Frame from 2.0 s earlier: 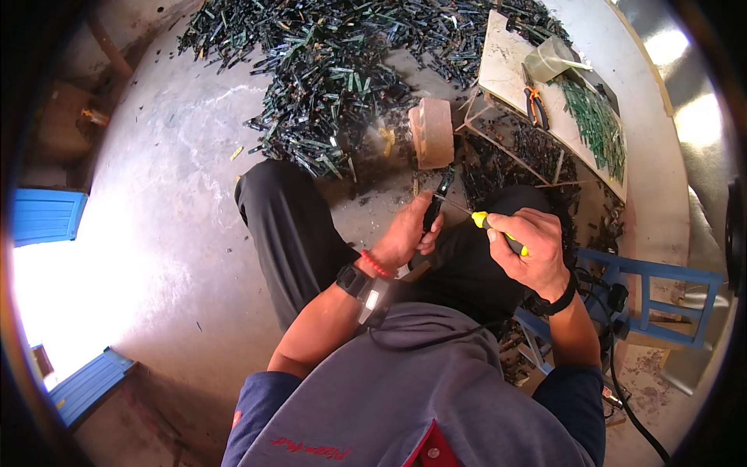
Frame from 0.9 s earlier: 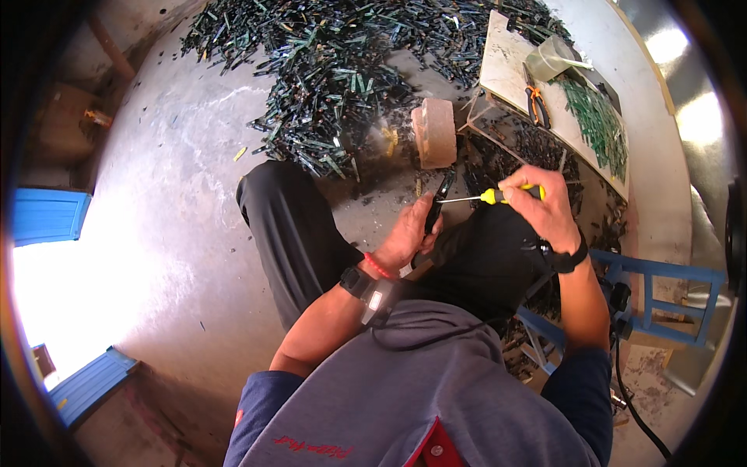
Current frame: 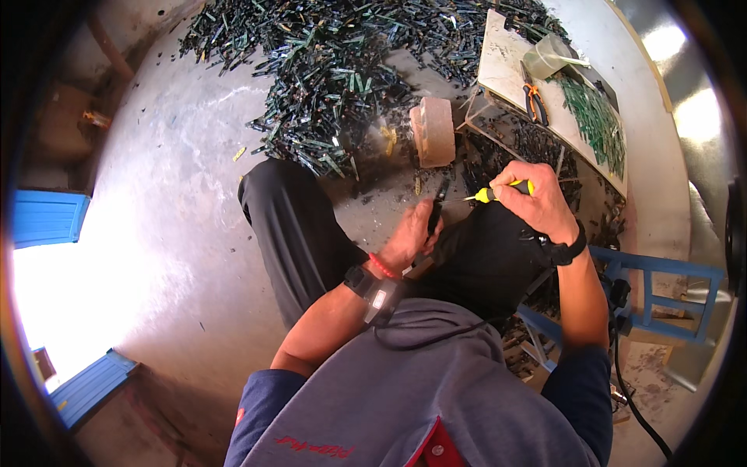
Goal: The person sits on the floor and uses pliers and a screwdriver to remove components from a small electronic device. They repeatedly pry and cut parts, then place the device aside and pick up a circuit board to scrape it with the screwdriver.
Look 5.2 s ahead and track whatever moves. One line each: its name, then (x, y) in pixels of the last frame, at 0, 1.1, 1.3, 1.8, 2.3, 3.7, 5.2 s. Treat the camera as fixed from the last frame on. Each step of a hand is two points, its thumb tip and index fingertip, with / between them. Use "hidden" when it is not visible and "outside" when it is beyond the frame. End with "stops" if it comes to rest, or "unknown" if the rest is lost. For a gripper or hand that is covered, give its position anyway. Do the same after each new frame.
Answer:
slim black electronic device: (438, 207) (438, 196) (433, 195) (430, 192) (428, 190) (432, 191) (434, 200)
yellow and black screwdriver: (488, 194) (580, 126) (570, 122) (562, 117) stops
orange and black long-nose pliers: (531, 92) (531, 92) (531, 92) (531, 92) (532, 89) (452, 241) (471, 228)
left hand: (430, 197)/(433, 231) (428, 187)/(429, 225) (422, 187)/(426, 224) (419, 185)/(424, 221) (419, 180)/(424, 215) (425, 182)/(431, 208) (428, 186)/(431, 214)
right hand: (499, 191)/(500, 190) (578, 130)/(583, 120) (568, 127)/(574, 119) (559, 125)/(565, 116) (521, 102)/(541, 95) (467, 276)/(453, 253) (486, 264)/(475, 256)

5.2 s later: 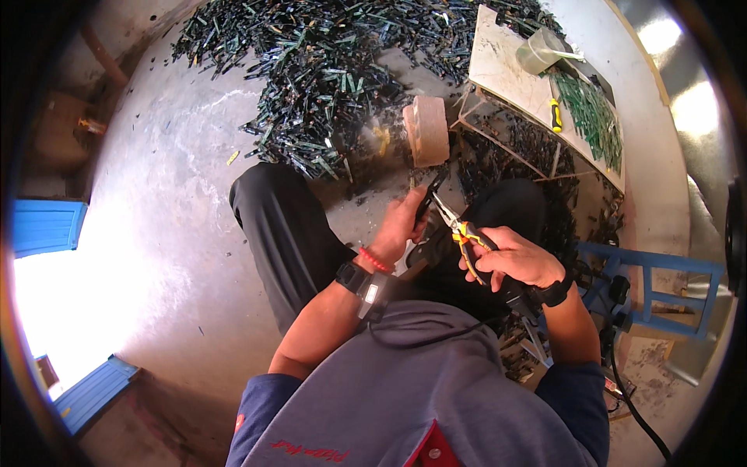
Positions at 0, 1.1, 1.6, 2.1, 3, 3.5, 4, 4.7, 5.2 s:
right hand: (480, 265)/(469, 257) (480, 238)/(470, 255) (478, 248)/(467, 258) (483, 246)/(469, 257) (479, 241)/(469, 251) (479, 240)/(472, 252) (482, 239)/(477, 251) (477, 249)/(485, 259) (483, 255)/(493, 259)

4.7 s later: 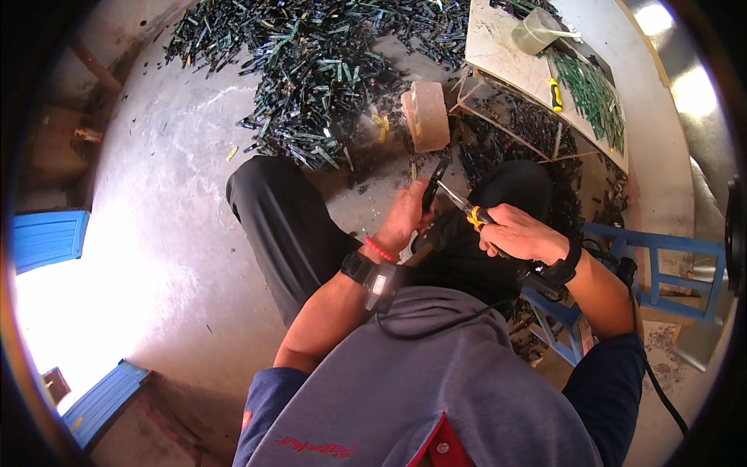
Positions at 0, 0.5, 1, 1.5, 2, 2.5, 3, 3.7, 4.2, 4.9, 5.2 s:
slim black electronic device: (433, 186) (432, 184) (434, 184) (436, 184) (439, 183) (438, 185) (437, 186) (431, 188) (426, 171) (418, 162) (416, 168)
orange and black long-nose pliers: (474, 215) (476, 214) (478, 211) (475, 208) (476, 207) (476, 206) (478, 207) (464, 223) (441, 223) (431, 222) (471, 213)
left hand: (423, 177)/(428, 211) (419, 172)/(428, 208) (423, 174)/(430, 209) (427, 177)/(430, 206) (428, 183)/(427, 204) (429, 183)/(427, 208) (428, 183)/(427, 213) (420, 175)/(428, 208) (417, 163)/(425, 192) (408, 167)/(420, 197) (405, 172)/(418, 198)
right hand: (482, 232)/(491, 242) (488, 238)/(499, 241) (490, 224)/(503, 227) (489, 221)/(504, 222) (489, 222)/(501, 220) (490, 219)/(499, 215) (491, 216)/(499, 214) (460, 239)/(462, 246) (446, 237)/(439, 251) (429, 236)/(428, 248) (465, 227)/(469, 236)

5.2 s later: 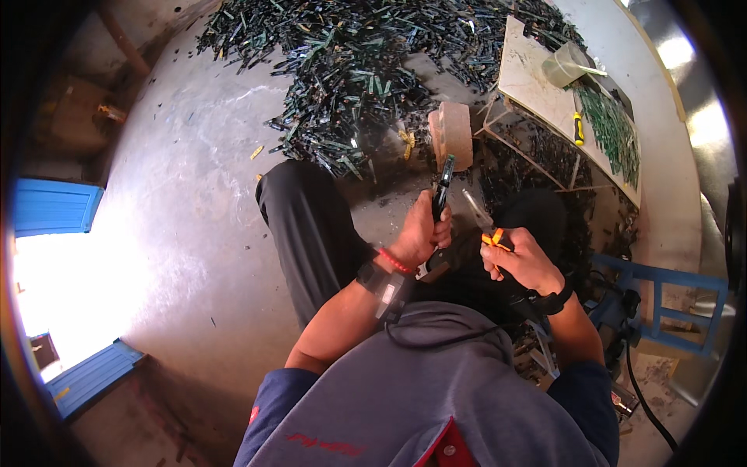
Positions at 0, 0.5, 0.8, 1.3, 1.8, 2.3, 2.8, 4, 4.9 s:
slim black electronic device: (442, 188) (448, 194) (450, 207) (465, 216) (454, 224) (445, 227) (448, 216) (438, 206) (449, 223)
orange and black long-nose pliers: (491, 236) (488, 178) (478, 159) (520, 201) (498, 233) (481, 246) (484, 234) (456, 228) (489, 181)
left hand: (431, 191)/(441, 217) (434, 194)/(444, 221) (440, 197)/(446, 227) (438, 181)/(452, 224) (434, 183)/(450, 214) (429, 182)/(447, 211) (428, 180)/(451, 211) (421, 176)/(450, 201) (445, 185)/(459, 226)
right hand: (484, 250)/(487, 258) (474, 189)/(475, 191) (467, 173)/(470, 166) (500, 210)/(502, 206) (478, 242)/(483, 241) (457, 258)/(466, 251) (462, 244)/(467, 241) (441, 235)/(439, 239) (469, 194)/(471, 187)

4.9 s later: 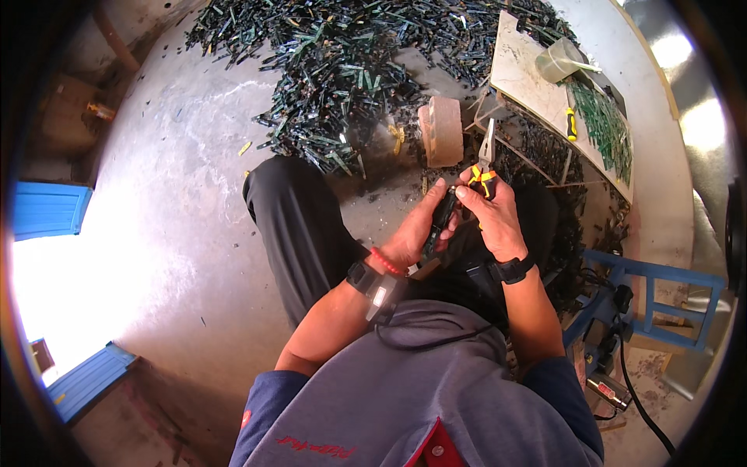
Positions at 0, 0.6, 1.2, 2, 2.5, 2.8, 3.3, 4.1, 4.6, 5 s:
slim black electronic device: (441, 218) (443, 211) (440, 212) (434, 203) (435, 202) (437, 200) (440, 192) (436, 185) stops
orange and black long-nose pliers: (482, 176) (490, 169) (486, 174) (471, 228) (463, 227) (461, 226) (455, 224) stops
left hand: (437, 180)/(451, 221) (435, 182)/(451, 219) (435, 184)/(453, 210) (427, 179)/(438, 214) stops
right hand: (461, 189)/(464, 182) (467, 181)/(470, 169) (463, 183)/(468, 172) (469, 241)/(476, 232) (461, 241)/(470, 233) (458, 240)/(468, 234) (451, 240)/(461, 232) (456, 242)/(466, 232) (450, 245)/(460, 237) (453, 237)/(463, 224)

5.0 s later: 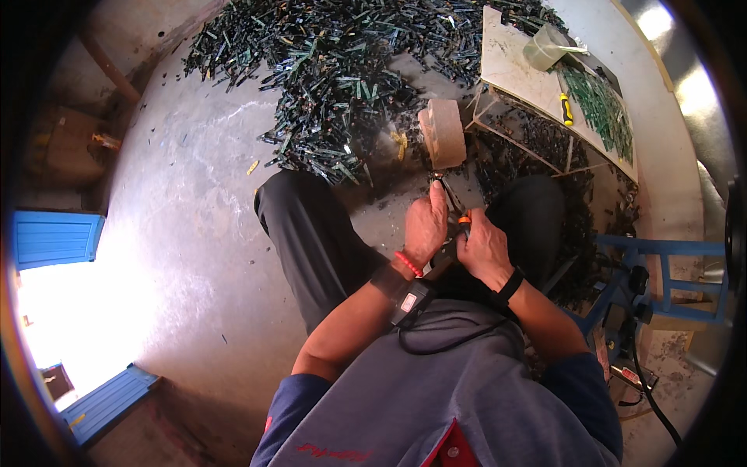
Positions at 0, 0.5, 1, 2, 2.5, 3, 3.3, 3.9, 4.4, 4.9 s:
slim black electronic device: (438, 182) (438, 194) (433, 182) (435, 186) (432, 193) (440, 206) stops
orange and black long-nose pliers: (462, 219) (469, 213) (455, 219) (454, 225) (468, 221) (470, 233) (467, 233) (460, 231) (463, 230) (473, 226)
left hand: (437, 183)/(441, 217) (429, 182)/(439, 226) (432, 185)/(441, 217) (437, 191)/(441, 221) (432, 198)/(437, 235) (433, 190)/(441, 232) (433, 186)/(445, 226) (431, 186)/(447, 227) (434, 186)/(447, 226) (432, 190)/(439, 236)
right hand: (462, 234)/(471, 220) (477, 226)/(481, 212) (460, 238)/(466, 226) (458, 247)/(464, 232) (483, 225)/(480, 212) (473, 255)/(457, 248) (476, 253)/(451, 249) (468, 249)/(444, 248) (470, 233)/(452, 250) (469, 236)/(471, 252)

